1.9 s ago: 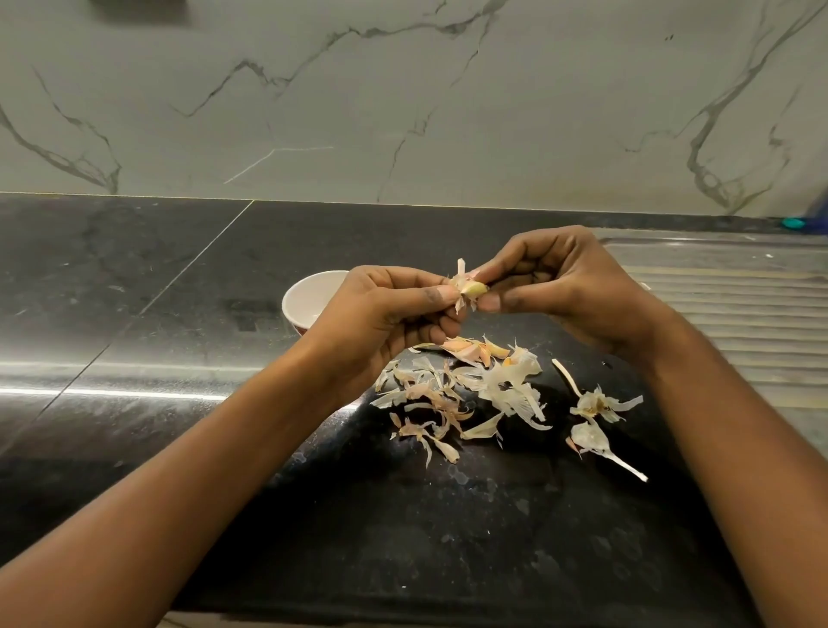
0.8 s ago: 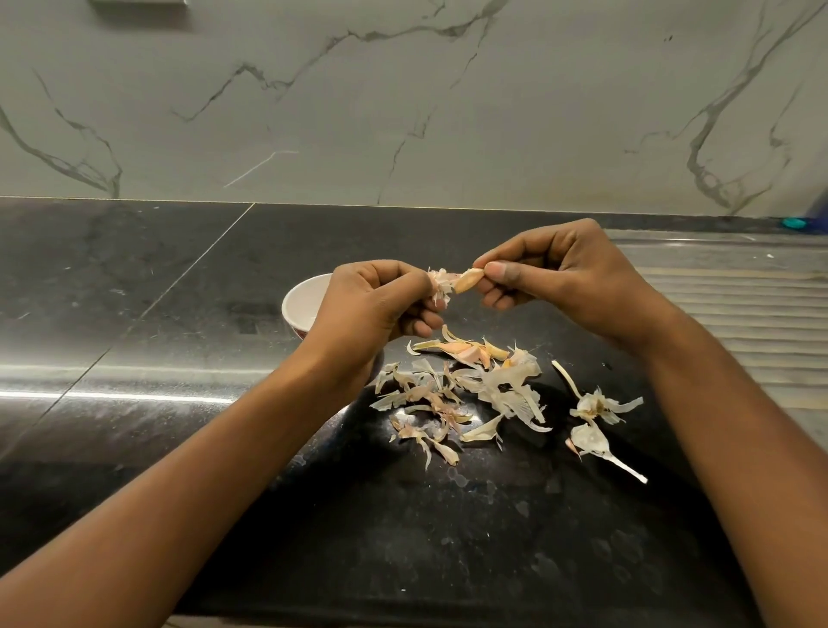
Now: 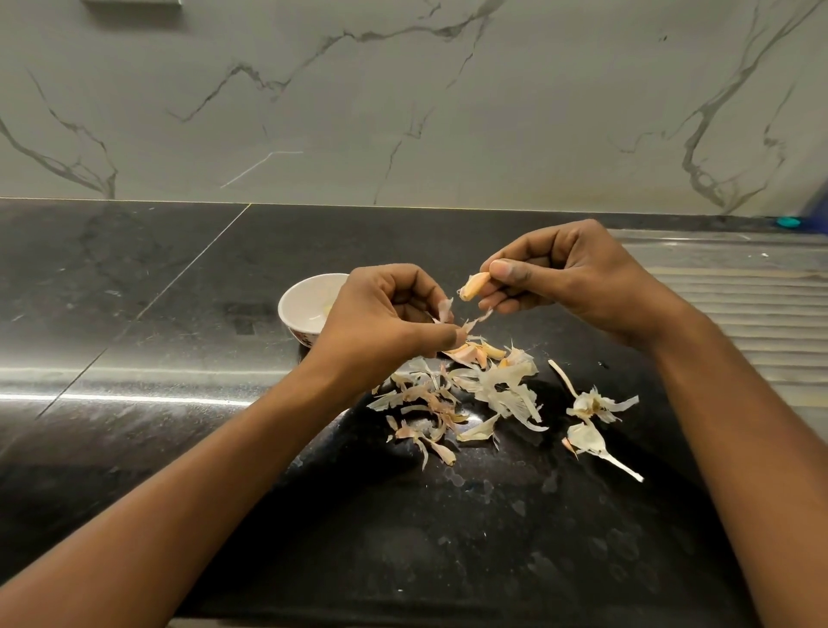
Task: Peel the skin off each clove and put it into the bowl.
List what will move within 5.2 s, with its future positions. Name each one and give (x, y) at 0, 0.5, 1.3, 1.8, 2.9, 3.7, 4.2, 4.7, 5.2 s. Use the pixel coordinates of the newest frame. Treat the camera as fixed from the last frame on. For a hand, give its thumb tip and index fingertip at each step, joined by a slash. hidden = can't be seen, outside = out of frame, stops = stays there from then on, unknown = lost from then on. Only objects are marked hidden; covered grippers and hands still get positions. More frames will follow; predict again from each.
small garlic clove: (475, 285) (479, 302) (464, 300) (463, 308) (481, 292) (365, 283) (347, 313) hidden hidden
left hand: (460, 335)/(445, 317) (454, 345)/(452, 325) (458, 325)/(453, 320) (449, 324)/(452, 329) (437, 314)/(445, 322) (462, 356)/(466, 370) (446, 342)/(457, 350) (447, 359)/(458, 354) (450, 333)/(455, 350)
right hand: (504, 274)/(487, 272) (496, 279)/(489, 287) (479, 311)/(469, 293) (481, 313)/(470, 300) (490, 303)/(471, 285) (381, 285)/(375, 274) (398, 250)/(392, 248) (497, 344)/(492, 339) (492, 351)/(495, 345)

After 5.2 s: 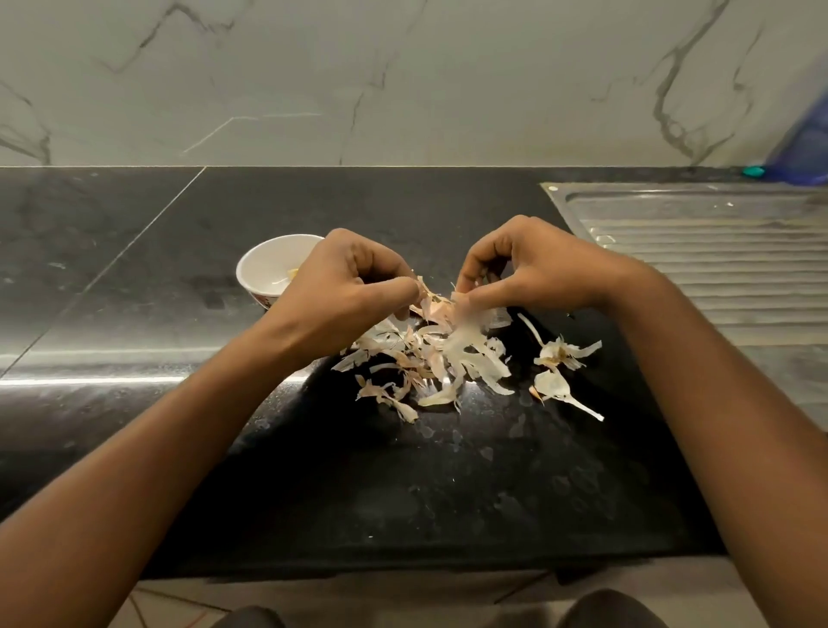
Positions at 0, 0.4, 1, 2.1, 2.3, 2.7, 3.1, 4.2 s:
slender garlic clove: (461, 306) (454, 273) (442, 265) (443, 236) (467, 210) (447, 258) (441, 263) (453, 226)
left hand: (415, 288)/(421, 305) (435, 287)/(426, 303) (423, 278)/(421, 279) (404, 263)/(414, 265) (404, 264)/(413, 267) (420, 278)/(420, 270) (420, 270)/(427, 268) (404, 267)/(416, 273)
right hand: (460, 306)/(464, 300) (460, 279)/(456, 269) (459, 278)/(438, 256) (453, 255)/(438, 228) (475, 227)/(459, 203) (462, 269)/(440, 245) (458, 264)/(442, 253) (467, 230)/(455, 219)

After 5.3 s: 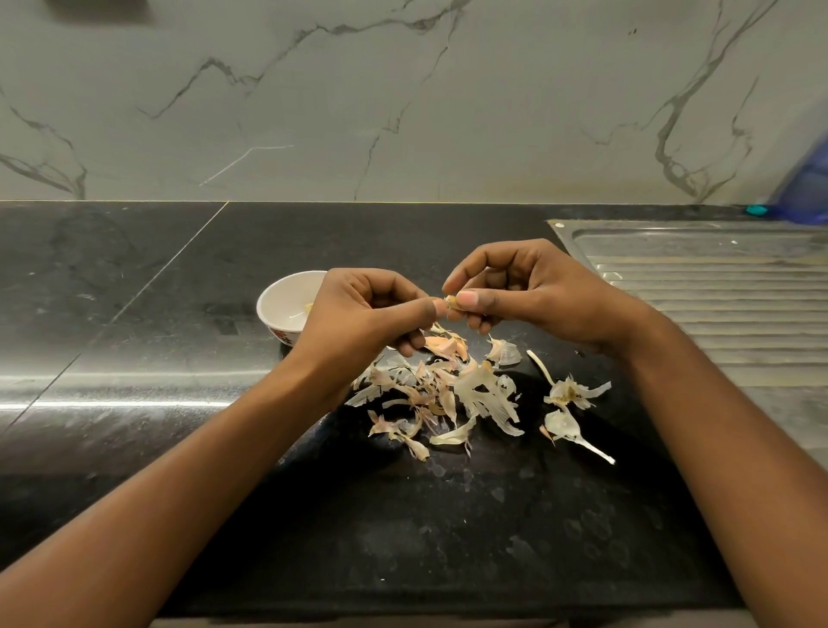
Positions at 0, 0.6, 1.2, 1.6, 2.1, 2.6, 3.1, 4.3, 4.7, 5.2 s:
slender garlic clove: (452, 303) (446, 308) (434, 305) (447, 294) (438, 288) (442, 305) (445, 307) (424, 273) (432, 280) (435, 283)
left hand: (437, 310)/(431, 315) (432, 315)/(435, 315) (418, 318)/(427, 325) (430, 311)/(432, 308) (428, 301)/(433, 288) (430, 312)/(435, 298) (429, 312)/(436, 297) (413, 284)/(419, 265) (418, 289)/(422, 269) (423, 294)/(428, 274)
right hand: (469, 302)/(454, 290) (463, 308)/(453, 298) (454, 308)/(440, 294) (465, 294)/(446, 278) (456, 292)/(451, 285) (461, 300)/(453, 301) (460, 295)/(455, 297) (483, 278)/(480, 282) (466, 290)/(457, 293) (460, 296)/(451, 295)

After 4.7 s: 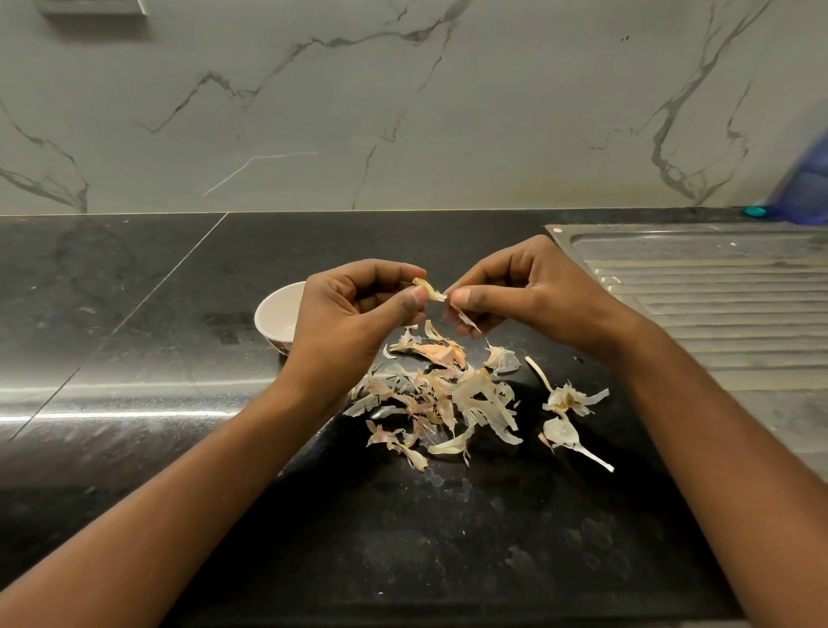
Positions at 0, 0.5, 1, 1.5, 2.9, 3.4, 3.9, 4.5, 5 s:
slender garlic clove: (428, 289) (431, 292) (439, 293) (438, 303) (402, 280) (330, 274) hidden hidden hidden
pinkish garlic clove: (437, 354) (437, 354) (437, 354) (437, 354) (437, 354) (437, 356) (444, 327) (440, 311) (434, 311)
left hand: (414, 298)/(417, 278) (419, 302)/(424, 283) (421, 303)/(431, 284) (424, 299)/(434, 291) (390, 274)/(391, 275) (326, 258)/(319, 276) (312, 278)/(305, 284) (427, 311)/(429, 302) (415, 318)/(421, 317)
right hand: (462, 297)/(453, 300) (456, 304)/(447, 303) (463, 294)/(462, 303) (454, 303)/(449, 309) (464, 318)/(464, 323) (447, 367)/(435, 353) (446, 333)/(445, 322) (443, 327)/(429, 308) (438, 322)/(422, 303)

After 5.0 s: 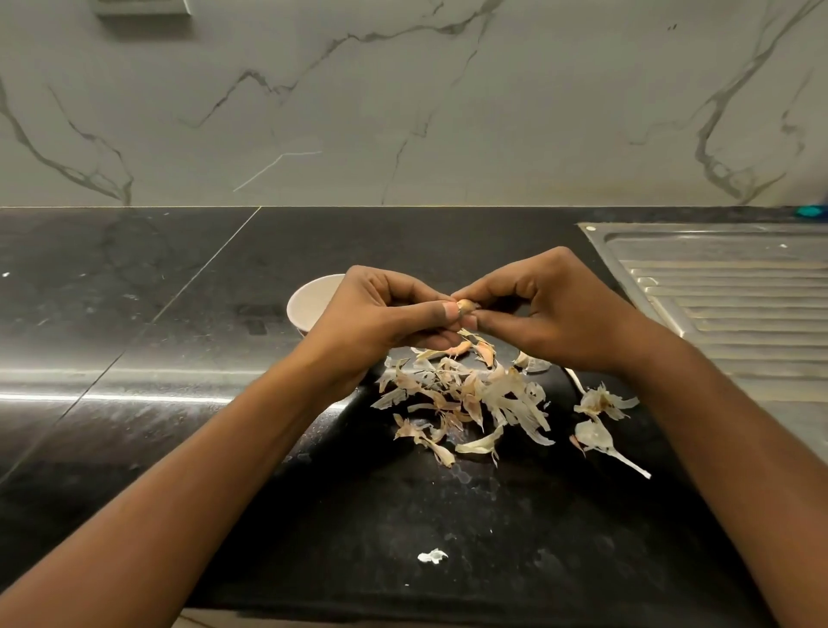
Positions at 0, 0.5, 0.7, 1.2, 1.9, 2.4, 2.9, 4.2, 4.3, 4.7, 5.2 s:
pinkish garlic clove: (466, 307) (463, 303) (468, 285) (496, 257) (480, 291) (483, 313) (481, 300) (497, 291) (492, 297) (482, 313) (476, 307)
left hand: (446, 314)/(451, 313) (443, 306)/(450, 307) (447, 290)/(451, 291) (436, 286)/(441, 288) (457, 308)/(456, 291) (465, 312)/(465, 301) (469, 324)/(471, 311) (465, 325)/(456, 322) (470, 331)/(458, 324) (460, 313)/(464, 310) (445, 311)/(457, 315)
right hand: (468, 319)/(453, 299) (463, 317)/(450, 295) (474, 305)/(457, 276) (507, 275)/(489, 246) (495, 314)/(473, 274) (495, 315)/(484, 303) (499, 301)/(480, 297) (513, 284)/(489, 284) (508, 292)/(486, 289) (497, 312)/(477, 307) (498, 306)/(472, 304)

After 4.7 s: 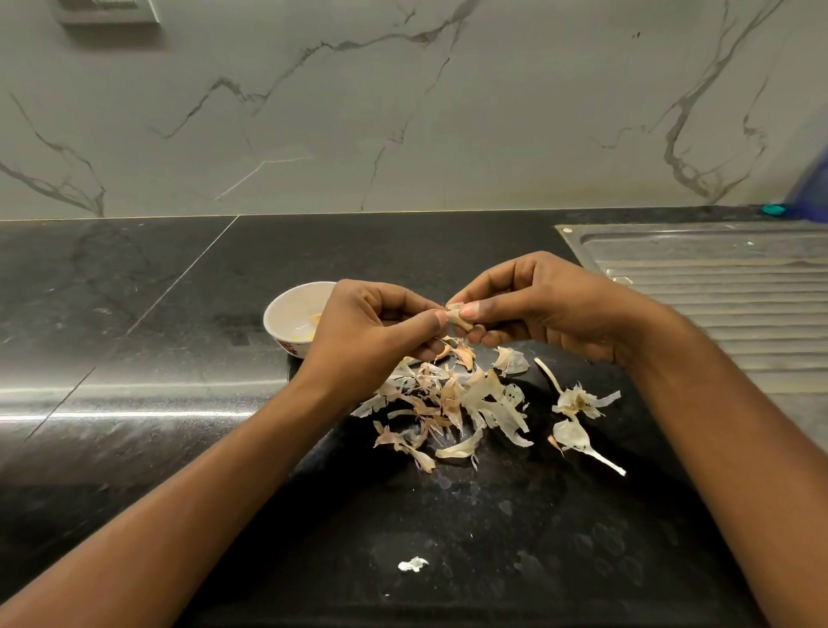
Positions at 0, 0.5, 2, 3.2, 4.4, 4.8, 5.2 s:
pinkish garlic clove: (458, 317) (452, 311) (441, 311) (441, 308) (463, 302) (452, 311) (452, 310)
left hand: (437, 318)/(441, 314) (422, 316)/(435, 319) (430, 330)/(437, 337) (432, 326)/(432, 337) (433, 336)/(436, 311) (438, 318)/(438, 309) (429, 314)/(437, 312)
right hand: (474, 316)/(454, 312) (473, 309)/(449, 308) (464, 314)/(447, 305) (455, 313)/(449, 300) (475, 306)/(462, 294) (466, 310)/(461, 305) (473, 311)/(457, 303)

